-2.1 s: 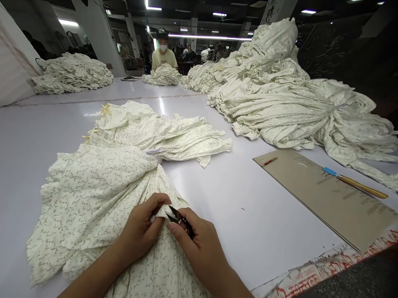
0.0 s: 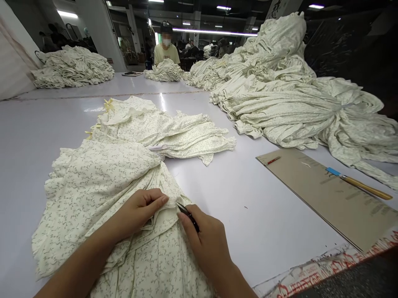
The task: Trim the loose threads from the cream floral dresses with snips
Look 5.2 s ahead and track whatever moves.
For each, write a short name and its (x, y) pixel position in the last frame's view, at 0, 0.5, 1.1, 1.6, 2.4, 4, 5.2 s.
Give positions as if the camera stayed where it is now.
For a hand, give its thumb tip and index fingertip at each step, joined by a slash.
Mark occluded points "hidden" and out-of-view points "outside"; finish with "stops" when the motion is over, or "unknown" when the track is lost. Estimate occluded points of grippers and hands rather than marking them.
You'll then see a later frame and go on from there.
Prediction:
black thread snips: (188, 217) (216, 212) (215, 214) (211, 217) (209, 218) (199, 227) (176, 207)
bundle of cream floral dresses: (137, 175) (137, 175) (142, 170) (134, 175) (146, 181) (135, 190) (130, 184)
left hand: (170, 197)/(157, 214) (180, 212)/(174, 209) (89, 145)/(92, 156) (117, 191)/(123, 185) (142, 176)/(137, 158) (133, 238)/(116, 255) (188, 258)/(192, 257)
right hand: (181, 212)/(182, 222) (209, 206)/(209, 220) (207, 209)/(207, 222) (202, 213)/(201, 220) (200, 217)/(201, 223) (188, 224)/(191, 210) (162, 205)/(169, 212)

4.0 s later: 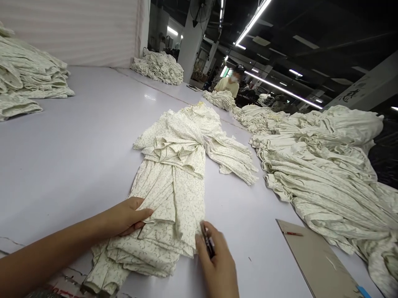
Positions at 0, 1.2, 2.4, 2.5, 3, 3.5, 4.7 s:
black thread snips: (208, 242) (214, 212) (154, 227) (161, 222) (172, 219) (185, 216) (214, 194)
left hand: (162, 212)/(141, 216) (190, 260)/(193, 262) (143, 202)/(152, 206) (140, 201)/(149, 210) (139, 222)/(135, 203) (173, 206)/(178, 211) (124, 181)/(126, 189)
right hand: (201, 232)/(204, 223) (204, 203)/(203, 212) (139, 247)/(157, 205) (150, 240)/(158, 208) (193, 204)/(193, 202) (163, 226)/(177, 200) (196, 203)/(196, 193)

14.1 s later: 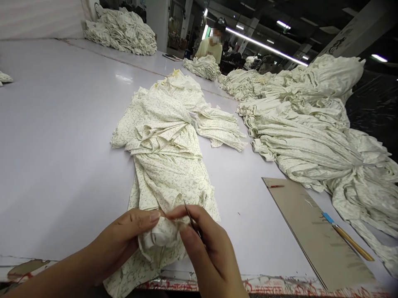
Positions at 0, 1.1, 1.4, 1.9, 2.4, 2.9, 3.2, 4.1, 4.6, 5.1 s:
black thread snips: (193, 222) (174, 198) (194, 180) (192, 193) (173, 247) (159, 244) (160, 242) (156, 241) (169, 192) (173, 204)
left hand: (163, 216)/(173, 235) (129, 229)/(97, 255) (134, 259)/(149, 237) (141, 219)/(130, 224) (138, 220)/(134, 221) (138, 221)/(135, 219) (142, 224)/(148, 206) (147, 223)/(129, 245) (149, 216)/(136, 232) (154, 212)/(140, 221)
right hand: (178, 223)/(169, 220) (169, 195)/(165, 200) (189, 178)/(192, 194) (181, 190)/(181, 192) (156, 242)/(161, 250) (141, 247)/(150, 249) (149, 241)/(150, 249) (150, 243)/(153, 240) (165, 193)/(159, 205) (159, 204)/(161, 203)

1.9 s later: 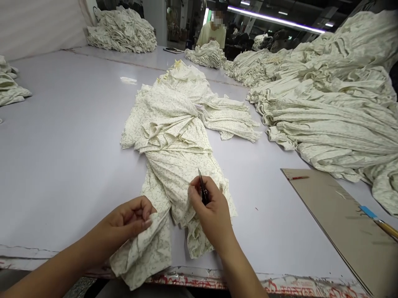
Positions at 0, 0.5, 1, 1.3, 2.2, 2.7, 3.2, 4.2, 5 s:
black thread snips: (203, 189) (187, 245) (173, 241) (174, 239) (170, 238) (179, 189) (185, 201) (182, 209) (193, 203)
left hand: (153, 217)/(144, 222) (151, 218)/(147, 218) (151, 219)/(148, 217) (155, 222)/(159, 204) (160, 221)/(144, 242) (161, 214)/(150, 229) (166, 209)/(153, 219) (154, 188)/(144, 214) (154, 198)/(140, 219)
right hand: (192, 187)/(192, 189) (169, 240)/(176, 248) (156, 244)/(165, 246) (163, 239)/(165, 246) (164, 240)/(168, 236) (175, 190)/(170, 202) (170, 201)/(172, 200) (173, 209)/(172, 209) (183, 198)/(184, 210)

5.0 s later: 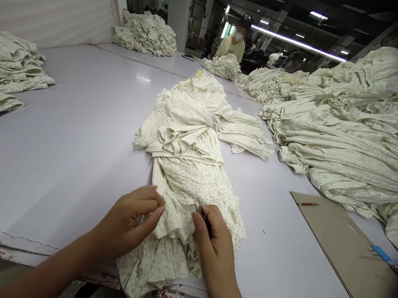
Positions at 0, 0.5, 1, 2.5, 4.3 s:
black thread snips: (205, 219) (213, 213) (206, 229) (237, 231) hidden
left hand: (166, 208)/(150, 228) (181, 226)/(179, 230) (179, 215)/(180, 222) (193, 218)/(187, 218) (177, 227)/(186, 218)
right hand: (195, 212)/(194, 225) (203, 214)/(199, 218) (192, 219)/(194, 230) (244, 221)/(223, 229) unknown

